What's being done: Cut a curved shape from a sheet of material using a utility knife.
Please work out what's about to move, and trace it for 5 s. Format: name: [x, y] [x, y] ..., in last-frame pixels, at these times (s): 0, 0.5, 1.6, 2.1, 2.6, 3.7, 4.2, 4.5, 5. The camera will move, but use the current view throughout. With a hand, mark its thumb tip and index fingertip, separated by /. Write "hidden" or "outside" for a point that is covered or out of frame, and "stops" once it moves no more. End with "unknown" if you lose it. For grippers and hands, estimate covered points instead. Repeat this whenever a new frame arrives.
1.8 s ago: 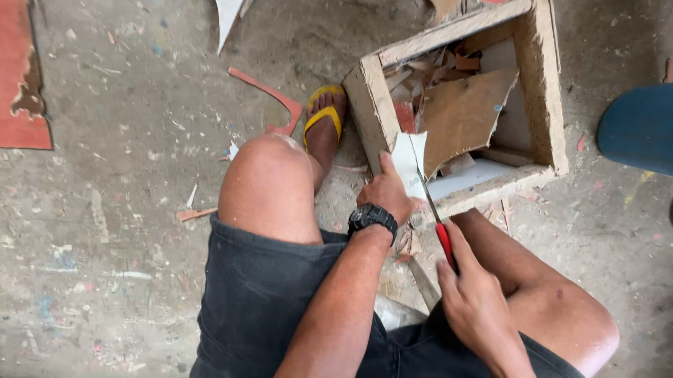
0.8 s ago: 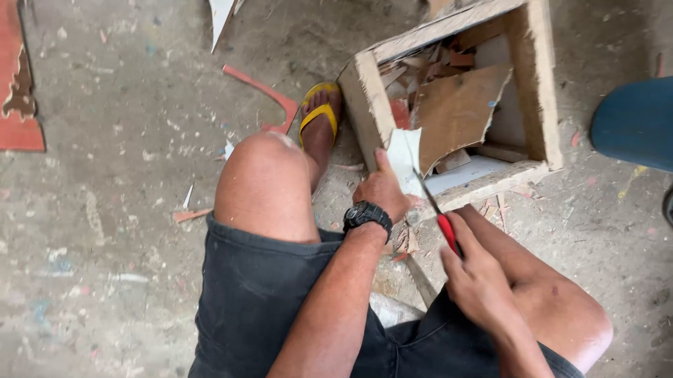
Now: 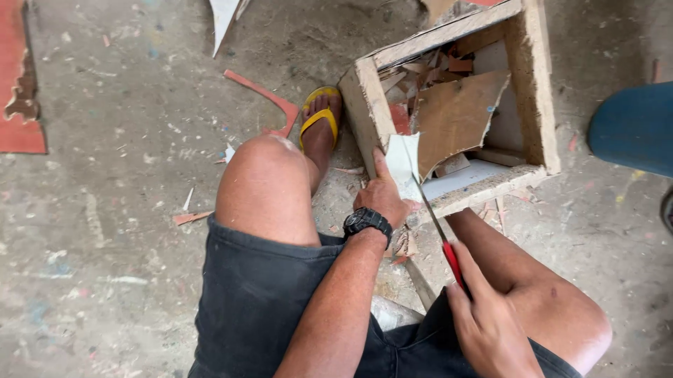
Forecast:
red-handled narrow saw knife: [446, 244] [423, 196] [422, 196] [446, 238] [420, 197] [424, 200] [425, 200] [425, 195] [424, 191]
left hand: [415, 205]/[372, 147] [416, 204]/[373, 149] [416, 205]/[372, 148] [417, 206]/[372, 148] [412, 206]/[373, 150] [413, 208]/[374, 153] [422, 157]/[376, 158] [426, 154]/[381, 157] [421, 146]/[370, 137]
right hand: [452, 281]/[455, 241] [426, 228]/[429, 192] [425, 224]/[428, 190] [451, 272]/[454, 236] [423, 224]/[426, 192] [427, 229]/[429, 195] [427, 231]/[429, 196] [427, 226]/[428, 191] [425, 223]/[428, 190]

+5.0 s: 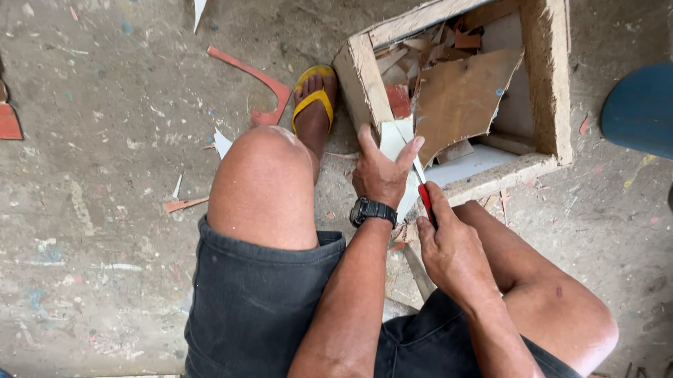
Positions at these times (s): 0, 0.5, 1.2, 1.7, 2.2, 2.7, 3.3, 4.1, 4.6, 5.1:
red-handled narrow saw knife: [423, 186] [446, 249] [464, 277] [456, 267] [460, 272] [464, 282] [459, 281] [434, 221] [421, 198] [429, 205]
right hand: [423, 221]/[427, 184] [451, 292]/[458, 248] [470, 322]/[474, 278] [459, 306]/[469, 263] [465, 313]/[473, 269] [472, 329]/[469, 284] [466, 326]/[468, 283] [435, 257]/[437, 218] [420, 233]/[428, 195] [429, 242]/[436, 204]

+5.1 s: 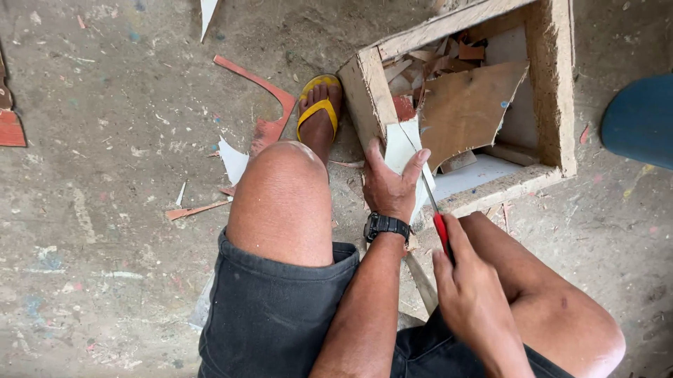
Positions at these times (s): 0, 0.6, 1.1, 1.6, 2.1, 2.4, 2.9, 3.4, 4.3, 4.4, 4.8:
red-handled narrow saw knife: [437, 215] [432, 208] [439, 241] [430, 219] [433, 206] [452, 275] [431, 216] [447, 253] [428, 208] [428, 209] [456, 296]
right hand: [437, 253]/[444, 214] [433, 245]/[438, 207] [440, 275]/[441, 240] [428, 254]/[439, 216] [434, 242]/[442, 204] [455, 319]/[461, 273] [429, 252]/[439, 213] [447, 289]/[452, 252] [428, 241]/[436, 205] [427, 242]/[436, 205] [458, 343]/[467, 299]

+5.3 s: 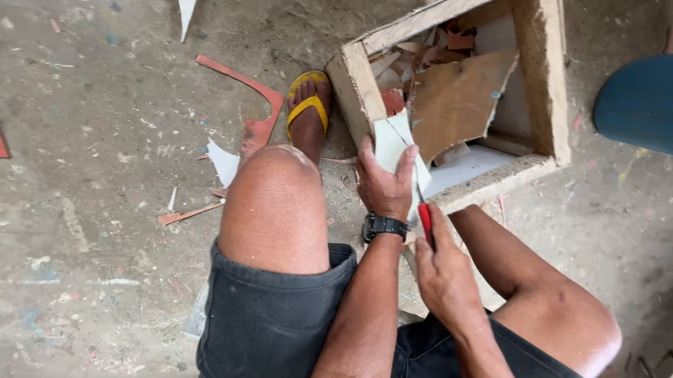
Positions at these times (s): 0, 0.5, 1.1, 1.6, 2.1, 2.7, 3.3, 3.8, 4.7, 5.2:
red-handled narrow saw knife: [423, 206] [435, 249] [423, 206] [421, 204] [423, 203] [449, 274] [423, 199] [420, 193] [418, 195] [424, 213]
small white board piece with a curved line: [400, 158] [399, 156] [395, 155] [396, 154] [399, 155] [401, 155] [396, 155] [389, 152] stops
left hand: [413, 149]/[368, 137] [412, 149]/[367, 136] [414, 146]/[360, 131] [414, 147]/[361, 127] [415, 151]/[362, 133] [413, 149]/[365, 132] [406, 150]/[354, 134] [416, 157]/[352, 140] [385, 187]/[397, 162] [390, 183]/[397, 167]
right hand: [420, 240]/[431, 203] [437, 283]/[441, 245] [426, 240]/[430, 202] [421, 235]/[428, 200] [423, 234]/[431, 200] [444, 294]/[449, 253] [424, 228]/[427, 190] [421, 226]/[424, 187] [421, 227]/[424, 188] [427, 251]/[429, 209]

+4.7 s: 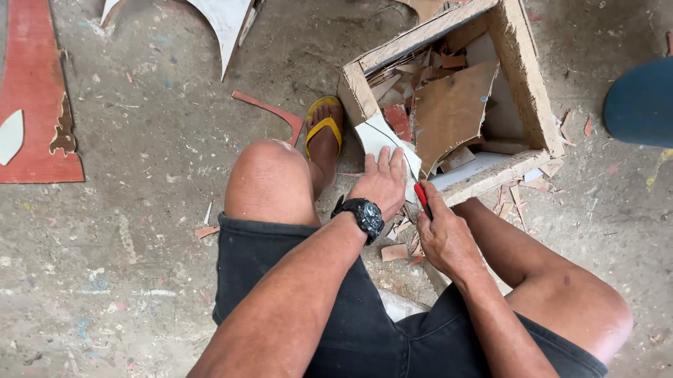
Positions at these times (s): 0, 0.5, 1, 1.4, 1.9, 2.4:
red-handled narrow saw knife: [417, 186] [423, 201] [425, 200] [456, 261] [421, 204] [437, 233]
left hand: [392, 186]/[401, 165] [395, 183]/[403, 169] [401, 187]/[404, 170] [393, 185]/[404, 169] [397, 178]/[404, 168] [410, 192]/[399, 175]
right hand: [421, 213]/[423, 181] [427, 232]/[428, 198] [427, 227]/[429, 194] [462, 302]/[466, 258] [420, 236]/[428, 200] [441, 267]/[445, 230]

